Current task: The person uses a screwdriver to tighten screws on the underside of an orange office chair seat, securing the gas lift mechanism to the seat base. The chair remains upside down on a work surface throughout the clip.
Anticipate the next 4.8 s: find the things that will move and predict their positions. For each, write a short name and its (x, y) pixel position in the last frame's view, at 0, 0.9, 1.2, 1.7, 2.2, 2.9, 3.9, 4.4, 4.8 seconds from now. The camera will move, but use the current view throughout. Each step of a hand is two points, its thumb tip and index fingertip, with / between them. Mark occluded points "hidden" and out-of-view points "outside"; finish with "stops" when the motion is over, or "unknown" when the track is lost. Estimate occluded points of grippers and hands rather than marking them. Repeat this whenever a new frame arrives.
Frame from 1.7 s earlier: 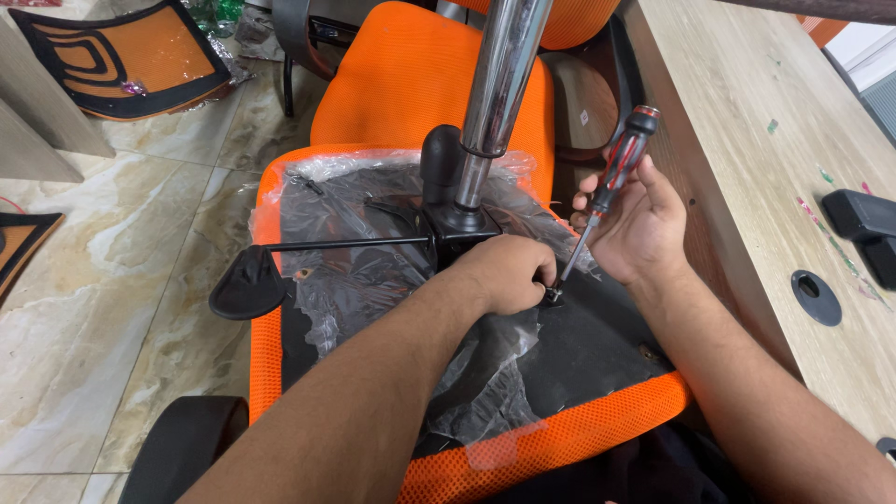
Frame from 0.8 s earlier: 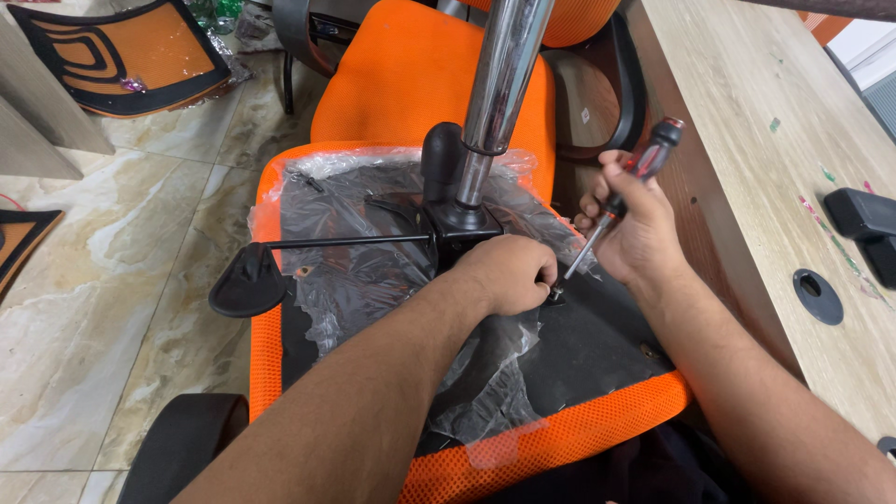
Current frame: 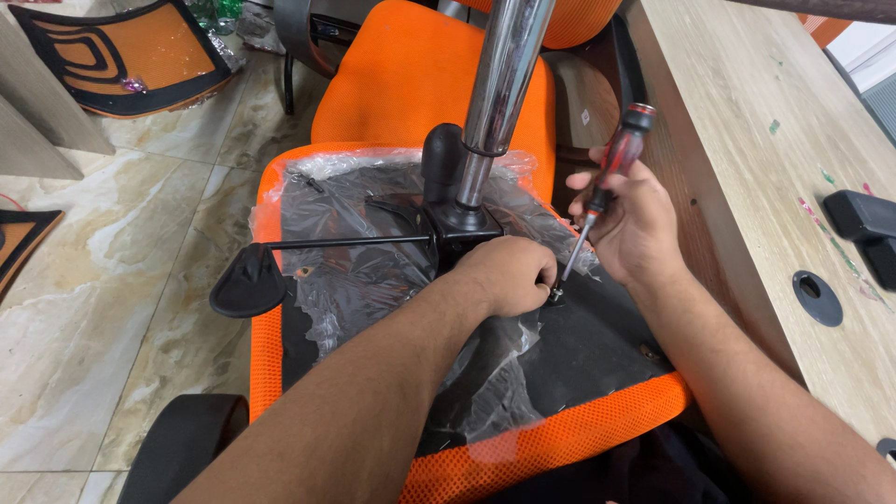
red and black screwdriver: (606, 183) (603, 185) (627, 194) (630, 197) (629, 196) (611, 188) (622, 194) (613, 189) (611, 188)
right hand: (607, 181)/(601, 158) (616, 178)/(604, 161) (609, 174)/(609, 167) (618, 171)/(621, 169) (609, 172)/(615, 171) (630, 171)/(603, 168) (609, 176)/(608, 176) (591, 184)/(609, 173) (592, 183)/(607, 173)

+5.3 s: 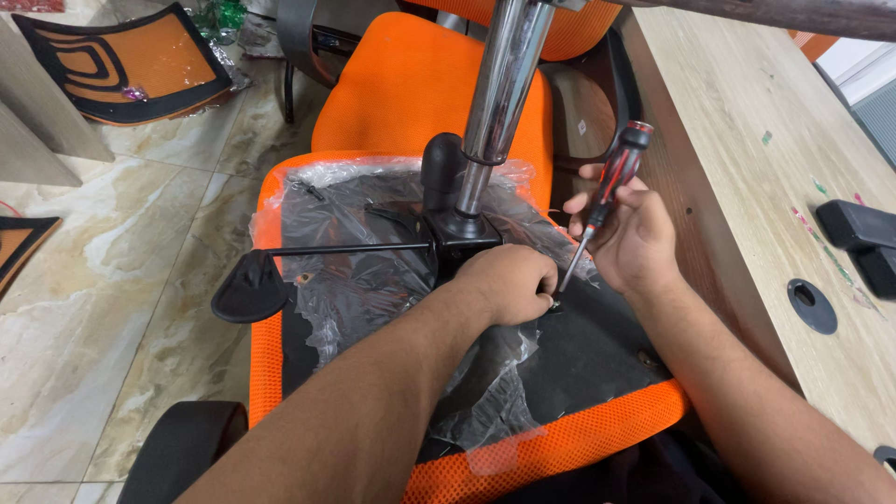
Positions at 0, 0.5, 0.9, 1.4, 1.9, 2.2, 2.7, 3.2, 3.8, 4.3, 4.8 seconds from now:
right hand: (621, 189)/(593, 175) (619, 186)/(599, 178) (603, 190)/(607, 186) (599, 193)/(604, 188) (601, 198)/(585, 184) (595, 189)/(599, 188) (589, 196)/(602, 186) (613, 186)/(593, 183) (598, 190)/(602, 191) (582, 198)/(594, 176) (626, 192)/(595, 173)

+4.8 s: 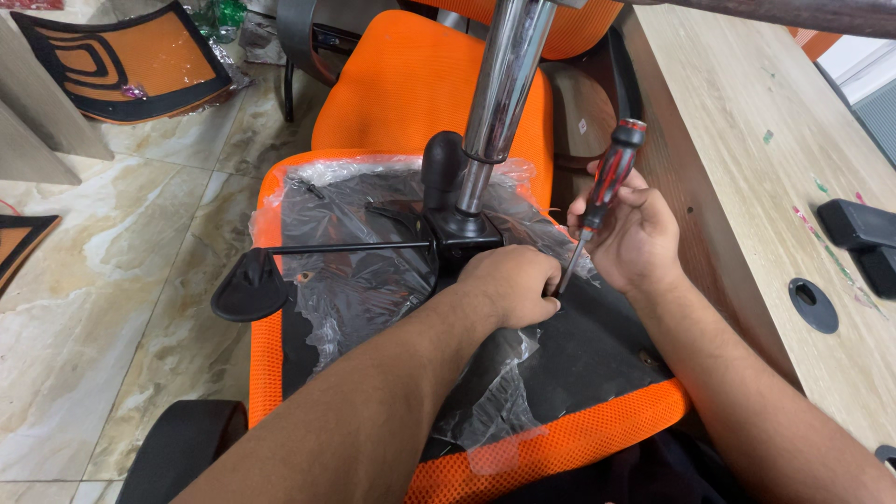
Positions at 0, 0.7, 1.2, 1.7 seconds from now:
right hand: (627, 192)/(597, 173) (622, 154)/(577, 168) (607, 170)/(572, 173) (603, 177)/(579, 182)

